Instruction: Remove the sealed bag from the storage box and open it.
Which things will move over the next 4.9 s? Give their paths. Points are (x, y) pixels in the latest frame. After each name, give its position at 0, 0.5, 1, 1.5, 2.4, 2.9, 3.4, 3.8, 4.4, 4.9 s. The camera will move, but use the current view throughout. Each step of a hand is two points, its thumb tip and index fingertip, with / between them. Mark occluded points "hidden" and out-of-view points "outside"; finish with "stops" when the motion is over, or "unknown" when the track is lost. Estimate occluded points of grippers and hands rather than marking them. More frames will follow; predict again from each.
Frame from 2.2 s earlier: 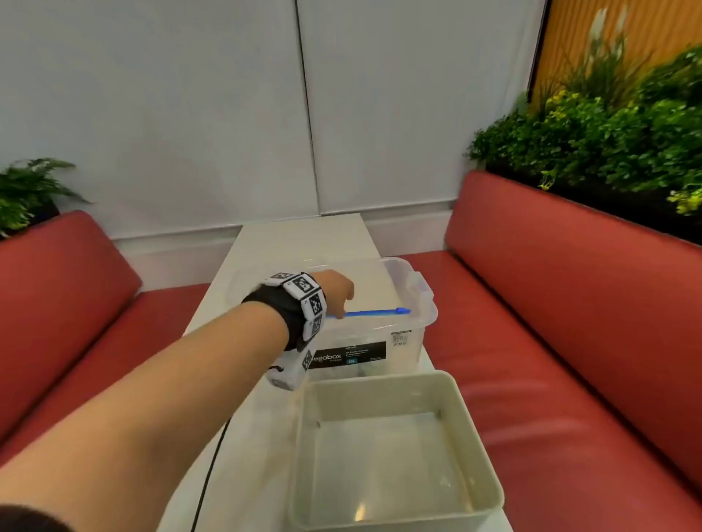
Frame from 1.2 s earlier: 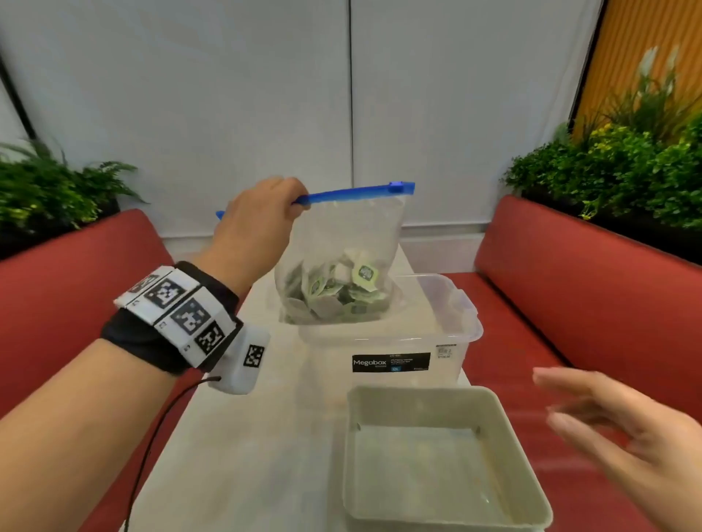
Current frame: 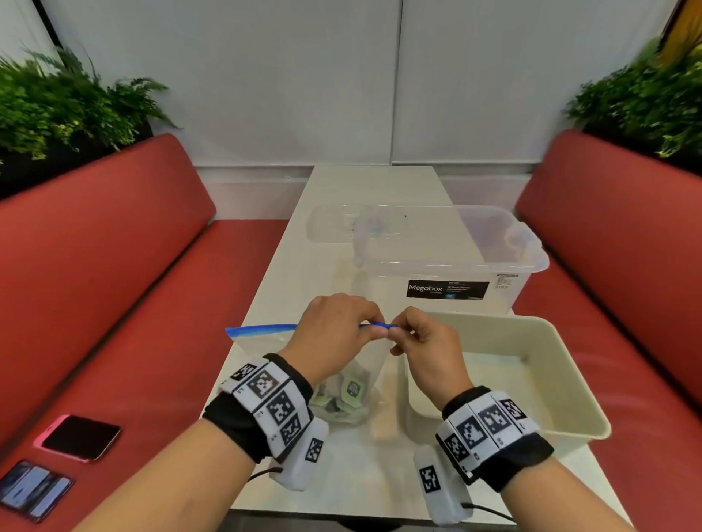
clear zip bag with blue seal: (338, 386) (328, 371) (330, 371) (325, 406) (331, 406) (324, 403) (313, 404) (312, 401) (317, 405) (323, 409)
left hand: (390, 323)/(382, 322) (263, 320)/(262, 324) (302, 324)/(311, 324) (329, 356)/(343, 330) (305, 342)/(327, 338) (298, 381)/(311, 390) (275, 369)/(287, 367) (292, 381)/(301, 386) (316, 388)/(307, 386) (286, 361)/(312, 346)
right hand: (389, 328)/(393, 338) (402, 328)/(404, 334) (395, 316)/(393, 321) (357, 351)/(354, 337) (360, 359)/(350, 368) (369, 361)/(358, 361) (336, 382)/(345, 404) (337, 400)/(339, 394) (335, 369)/(329, 377) (378, 372)/(372, 364)

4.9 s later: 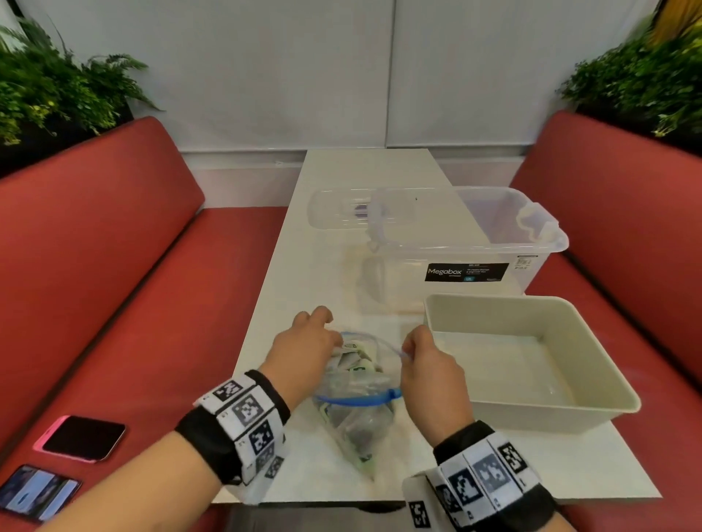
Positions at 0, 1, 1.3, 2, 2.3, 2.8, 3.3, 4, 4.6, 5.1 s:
clear zip bag with blue seal: (358, 397) (354, 400) (358, 404) (347, 417) (335, 421) (332, 400) (332, 411) (344, 430) (344, 435) (336, 423)
left hand: (315, 351)/(338, 335) (357, 378)/(327, 350) (348, 353)/(345, 361) (326, 344)/(338, 364) (302, 330)/(307, 360) (282, 370)/(297, 379) (268, 359)/(288, 358) (294, 394)/(325, 397) (327, 367)/(333, 375) (309, 360)/(326, 358)
right hand: (412, 358)/(407, 350) (394, 379)/(398, 356) (404, 369)/(402, 362) (375, 366)/(382, 364) (381, 385)/(381, 389) (388, 379)/(387, 387) (372, 358)/(372, 357) (363, 373)/(361, 384) (347, 363)/(352, 368) (367, 362)/(371, 381)

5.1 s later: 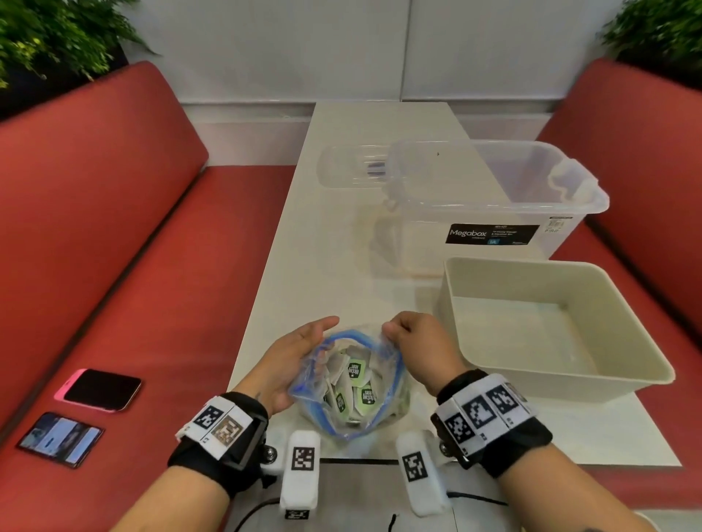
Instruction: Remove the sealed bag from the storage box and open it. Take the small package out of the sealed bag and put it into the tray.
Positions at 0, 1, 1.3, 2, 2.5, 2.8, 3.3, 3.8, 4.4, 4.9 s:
clear zip bag with blue seal: (352, 385) (356, 381) (371, 359) (392, 331) (391, 344) stops
beige plastic tray: (547, 329) (547, 329) (547, 329) (543, 328) (527, 353) (529, 357) (525, 367) stops
small tea bag with green tag: hidden hidden hidden hidden hidden hidden hidden (387, 315) (382, 285) (382, 287)
left hand: (324, 322)/(342, 320) (336, 375)/(331, 325) (324, 373)/(335, 313) (369, 349)/(349, 302) (378, 337)/(393, 324) (398, 306)/(391, 305) (357, 282)/(352, 284) (336, 284)/(340, 285) (342, 279)/(368, 275) (371, 288)/(365, 278)
right hand: (384, 325)/(388, 344) (384, 352)/(377, 330) (406, 359)/(390, 304) (512, 374)/(471, 360) (496, 404)/(455, 389) (465, 444)/(447, 404) (379, 338)/(394, 322) (399, 305)/(408, 307) (393, 290)/(397, 292) (389, 284)/(390, 276)

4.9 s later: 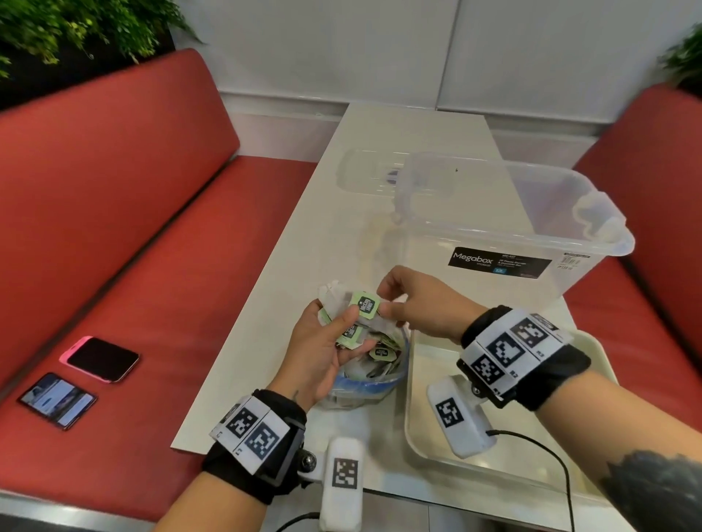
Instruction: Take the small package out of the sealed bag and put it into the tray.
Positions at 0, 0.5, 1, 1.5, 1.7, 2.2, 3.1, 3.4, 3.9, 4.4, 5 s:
small tea bag with green tag: (364, 306) (380, 313) (435, 289) (450, 310) (442, 318) (432, 332) (433, 334) (443, 332) (443, 332) (443, 332) hidden
small tea bag with green tag: hidden hidden (375, 319) (380, 323) (381, 323) (382, 323) (383, 324) (388, 325) (392, 304) (422, 292) (433, 338)
left hand: (355, 305)/(353, 293) (365, 310)/(357, 296) (359, 313)/(359, 300) (362, 315)/(363, 302) (362, 314)/(363, 302) (366, 317)/(364, 303) (368, 317)/(366, 302) (370, 314)/(364, 300) (353, 307)/(363, 304) (370, 320)/(376, 310) (368, 321)/(376, 315)
right hand: (375, 303)/(378, 295) (381, 314)/(362, 294) (431, 275)/(440, 277) (454, 303)/(453, 303) (439, 309)/(439, 307) (429, 319)/(414, 300) (435, 324)/(419, 296) (382, 317)/(390, 291) (398, 294)/(397, 289) (414, 279)/(412, 278) (437, 322)/(434, 325)

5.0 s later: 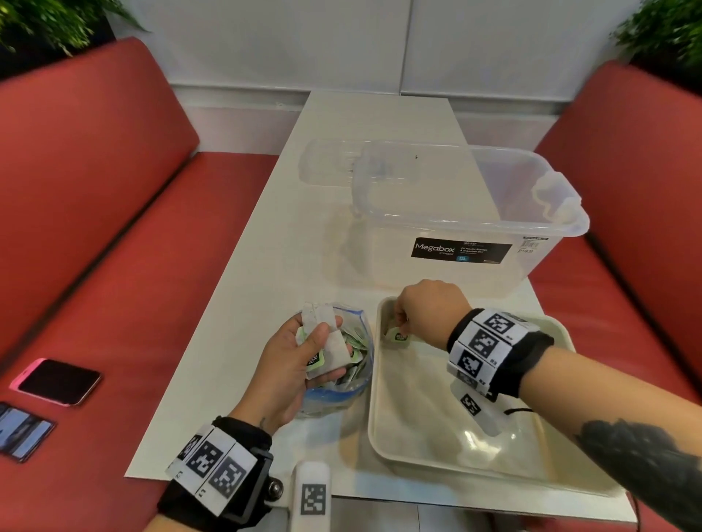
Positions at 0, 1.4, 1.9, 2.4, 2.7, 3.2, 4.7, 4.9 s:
small tea bag with green tag: (318, 318) (348, 290) (409, 325) (392, 337) (391, 336) hidden (395, 335) (395, 335)
small tea bag with green tag: hidden (323, 341) (320, 340) (321, 339) (318, 337) (333, 339) (367, 310) (398, 305)
small tea bag with green tag: hidden (339, 368) (338, 367) (337, 367) (337, 359) hidden (338, 336) (338, 331)
left hand: (327, 323)/(335, 317) (346, 340)/(338, 320) (346, 336)/(337, 318) (348, 333)/(337, 317) (332, 322)/(337, 321) (347, 345)/(340, 311) (328, 317)/(352, 311) (328, 319)/(347, 314)
right hand: (401, 316)/(399, 319) (358, 272)/(358, 276) (417, 315)/(402, 305) (401, 316)/(392, 316) (395, 318)/(390, 312) (343, 358)/(320, 333) (363, 298)/(369, 293) (396, 297)/(403, 289)

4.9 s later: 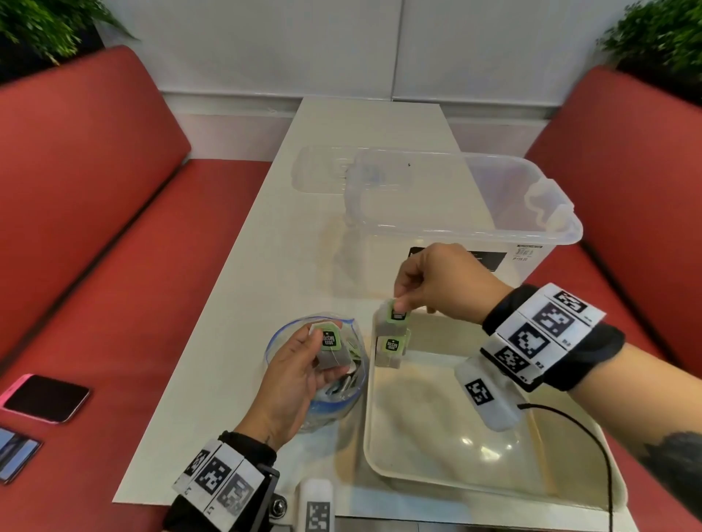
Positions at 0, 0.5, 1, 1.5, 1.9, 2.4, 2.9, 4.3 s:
small tea bag with green tag: (393, 318) (388, 350) (389, 353) (389, 353) hidden hidden hidden hidden
small tea bag with green tag: (331, 346) (332, 344) (340, 341) (338, 335) (397, 348) (387, 357) (389, 357) hidden
left hand: (321, 334)/(341, 328) (326, 335)/(342, 328) (341, 347)/(341, 324) (350, 353)/(347, 325) (340, 355)/(334, 326) (339, 361)/(332, 333) (328, 354)/(316, 328) (323, 348)/(341, 340)
right hand: (390, 310)/(397, 301) (393, 330)/(388, 332) (363, 302)/(373, 305) (349, 322)/(347, 317) (402, 329)/(397, 327) (393, 336)/(385, 326) (401, 378)/(383, 378) (369, 356)/(382, 355)

